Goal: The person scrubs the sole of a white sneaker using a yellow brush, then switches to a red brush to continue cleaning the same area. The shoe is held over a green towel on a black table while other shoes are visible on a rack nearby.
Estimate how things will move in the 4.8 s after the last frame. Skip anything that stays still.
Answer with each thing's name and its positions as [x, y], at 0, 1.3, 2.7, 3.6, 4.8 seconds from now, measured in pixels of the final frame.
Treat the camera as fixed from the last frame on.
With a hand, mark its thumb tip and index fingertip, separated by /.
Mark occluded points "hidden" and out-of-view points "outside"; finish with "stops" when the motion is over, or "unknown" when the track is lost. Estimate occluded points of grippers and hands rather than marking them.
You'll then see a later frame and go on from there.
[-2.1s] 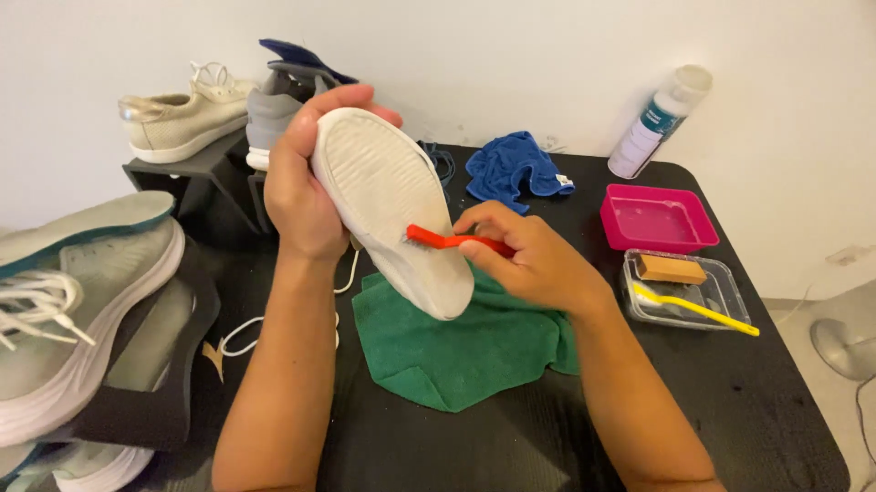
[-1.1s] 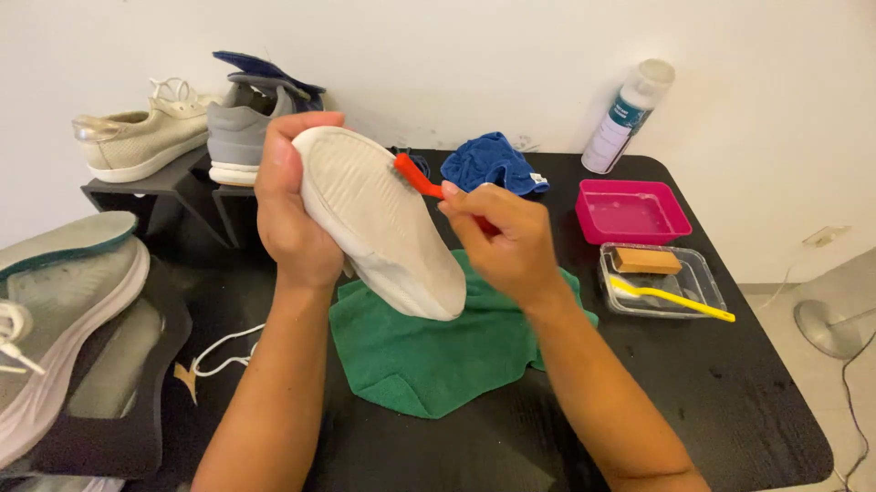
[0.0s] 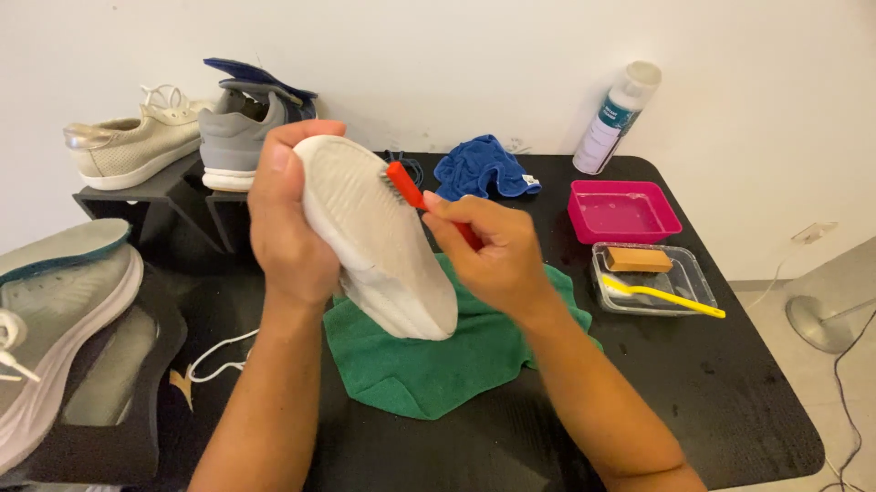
white sneaker: [375, 236] [411, 247] [430, 258] [357, 219] [355, 218]
red brush: [427, 204] [449, 203] [450, 264] [426, 309] [426, 313]
left hand: [273, 153]/[331, 131] [326, 182]/[388, 131] [356, 175]/[438, 156] [268, 133]/[357, 122] [264, 131]/[352, 120]
right hand: [429, 214]/[427, 217] [448, 222]/[443, 225] [457, 267]/[466, 273] [427, 304]/[427, 307] [435, 309]/[423, 307]

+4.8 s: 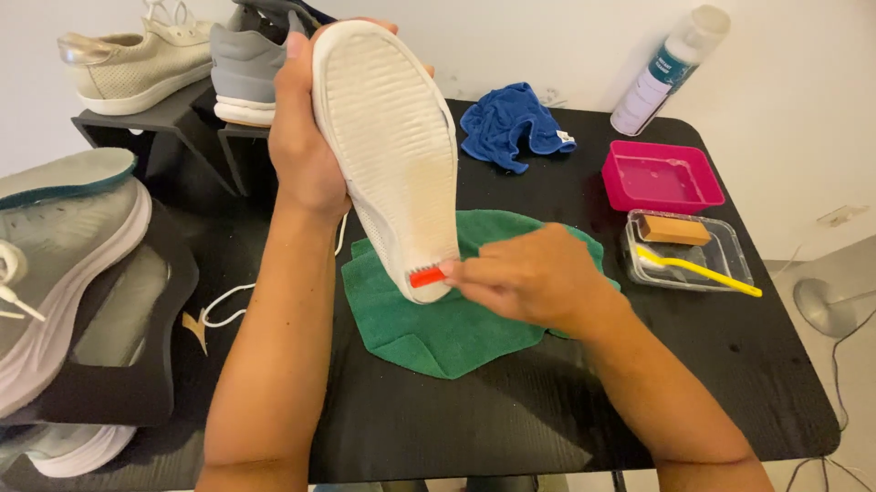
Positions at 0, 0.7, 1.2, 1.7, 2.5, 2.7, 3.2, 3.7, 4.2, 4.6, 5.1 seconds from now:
white sneaker: [391, 159] [395, 156] [383, 150] [381, 146] [375, 146] [376, 145] [384, 141] [386, 147] [373, 148] [375, 151] [357, 149]
red brush: [453, 271] [460, 253] [458, 258] [472, 244] [470, 246] [472, 242] [487, 220] [494, 214] [471, 241] [463, 261] [470, 274]
left hand: [292, 41]/[395, 38] [297, 43]/[394, 34] [277, 42]/[363, 30] [269, 50]/[337, 33] [264, 52]/[337, 58] [265, 52]/[339, 51] [269, 59]/[335, 39] [280, 53]/[335, 17] [254, 41]/[328, 31] [257, 48]/[328, 29] [235, 49]/[301, 31]
right hand: [462, 267]/[450, 264] [472, 251]/[465, 255] [464, 255]/[460, 256] [469, 246]/[469, 252] [470, 243]/[477, 259] [470, 245]/[472, 250] [476, 239]/[479, 253] [492, 223]/[498, 238] [461, 252]/[493, 282] [460, 255]/[492, 289] [459, 262]/[504, 287]

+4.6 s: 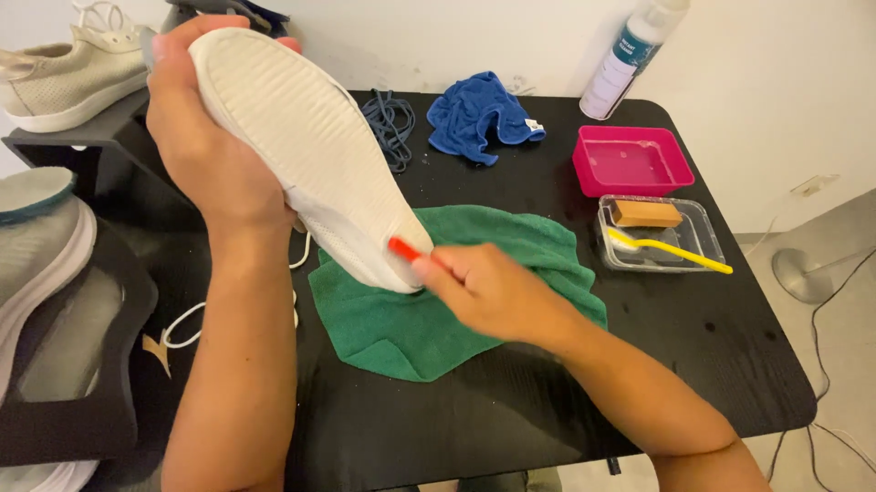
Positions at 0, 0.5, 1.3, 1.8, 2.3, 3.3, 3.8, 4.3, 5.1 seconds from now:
white sneaker: [312, 157] [299, 155] [331, 173] [331, 181] [352, 194] [356, 194] [346, 194] [358, 199] [343, 189]
red brush: [426, 264] [435, 276] [484, 162] [415, 216] [430, 93] [461, 224] [430, 246] [460, 266] [397, 175]
left hand: [160, 55]/[246, 29] [145, 57]/[223, 32] [192, 36]/[309, 33] [204, 45]/[310, 44] [234, 54]/[349, 62] [245, 67]/[346, 64] [238, 69]/[348, 65] [244, 68]/[357, 68] [216, 44]/[344, 61]
right hand: [422, 258]/[457, 290] [422, 264]/[470, 287] [495, 179]/[477, 145] [416, 229]/[441, 243] [445, 116]/[459, 122] [454, 230]/[498, 251] [419, 247]/[492, 277] [470, 271]/[467, 256] [410, 198]/[413, 211]

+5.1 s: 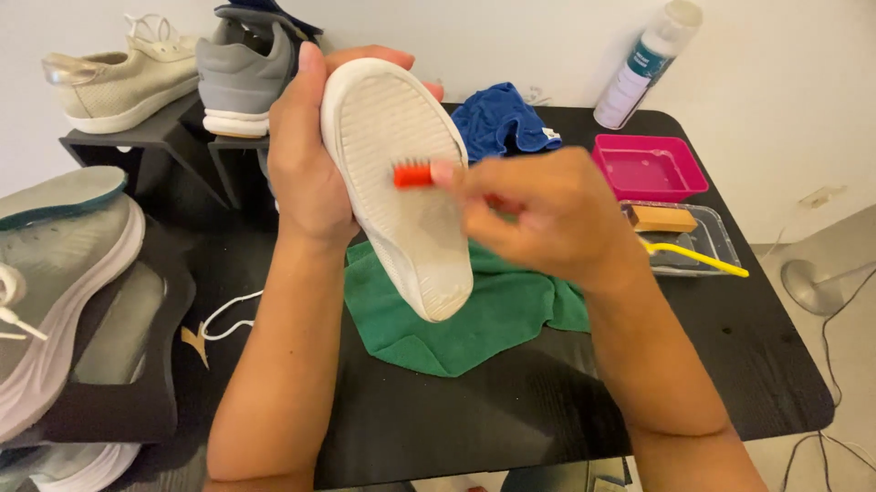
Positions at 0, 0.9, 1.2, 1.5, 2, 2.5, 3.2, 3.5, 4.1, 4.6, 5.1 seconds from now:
white sneaker: [401, 186] [395, 171] [391, 168] [394, 168] [396, 166] [391, 171] [412, 177] [402, 176] [384, 164] [398, 172] [402, 170]
red brush: [443, 175] [452, 208] [445, 204] [456, 198] [459, 197] [435, 219] [477, 172] [465, 178] [451, 185] [468, 210] [472, 213]
left hand: [302, 55]/[407, 70] [284, 53]/[372, 54] [275, 55]/[357, 52] [276, 57]/[361, 51] [281, 58]/[364, 53] [281, 55]/[367, 51] [303, 66]/[386, 57] [289, 62]/[369, 53] [267, 60]/[346, 47] [291, 56]/[370, 50] [295, 57]/[374, 56]
right hand: [455, 196]/[458, 208] [451, 215]/[450, 210] [455, 210]/[449, 211] [450, 213]/[447, 210] [453, 215]/[451, 219] [441, 224]/[434, 226] [462, 191]/[464, 191] [459, 193]/[459, 194] [452, 203]/[444, 194] [469, 221]/[459, 201] [467, 220]/[455, 212]

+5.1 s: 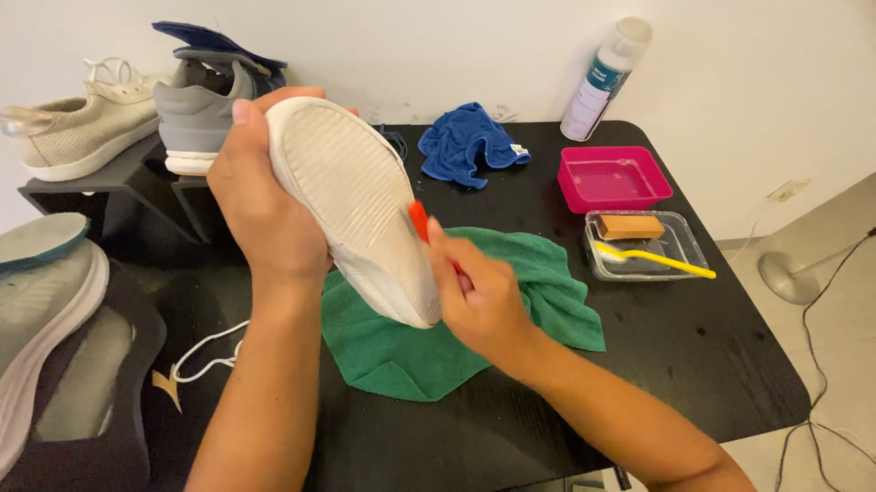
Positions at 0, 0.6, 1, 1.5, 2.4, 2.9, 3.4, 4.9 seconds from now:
white sneaker: [357, 210] [362, 214] [365, 215] [369, 210] [359, 214] [361, 212] [371, 218] [429, 240]
red brush: [437, 243] [427, 222] [426, 220] [435, 194] [424, 227] [412, 230] [403, 256] [497, 190]
left hand: [239, 113]/[322, 103] [243, 121]/[326, 106] [243, 128]/[325, 107] [242, 132]/[324, 107] [239, 131]/[319, 110] [240, 132]/[322, 108] [253, 142]/[338, 111] [366, 183]/[409, 113]
right hand: [432, 250]/[420, 243] [418, 228]/[413, 213] [416, 228]/[419, 233] [427, 218]/[426, 215] [410, 242]/[411, 249] [405, 253]/[403, 253] [409, 259]/[406, 263] [508, 209]/[494, 232]

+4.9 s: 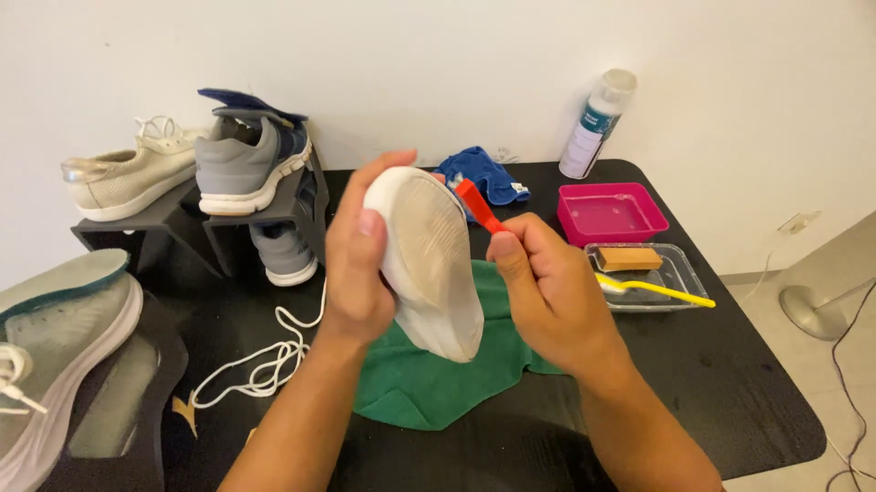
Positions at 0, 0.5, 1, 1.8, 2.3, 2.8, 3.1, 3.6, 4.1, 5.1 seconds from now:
white sneaker: [427, 264] [454, 270] [453, 273] [469, 280] [463, 282] [456, 273] [447, 273] [431, 262] [417, 260] [394, 249]
red brush: [490, 221] [490, 236] [495, 237] [497, 246] [493, 255] [489, 238] [484, 242] [469, 262] [447, 284] [437, 298]
left hand: [372, 216]/[410, 157] [395, 244]/[440, 182] [406, 251]/[441, 187] [424, 268]/[452, 198] [418, 264]/[446, 196] [399, 255]/[434, 191] [387, 247]/[425, 188] [356, 229]/[401, 176] [336, 222]/[390, 174] [307, 198]/[365, 158]
right hand: [499, 238]/[490, 259] [499, 235]/[517, 280] [507, 247]/[505, 265] [497, 256]/[522, 299] [493, 264]/[521, 304] [485, 251]/[512, 295] [478, 255]/[501, 296] [459, 268]/[480, 306] [447, 274]/[474, 315] [432, 285]/[472, 322]

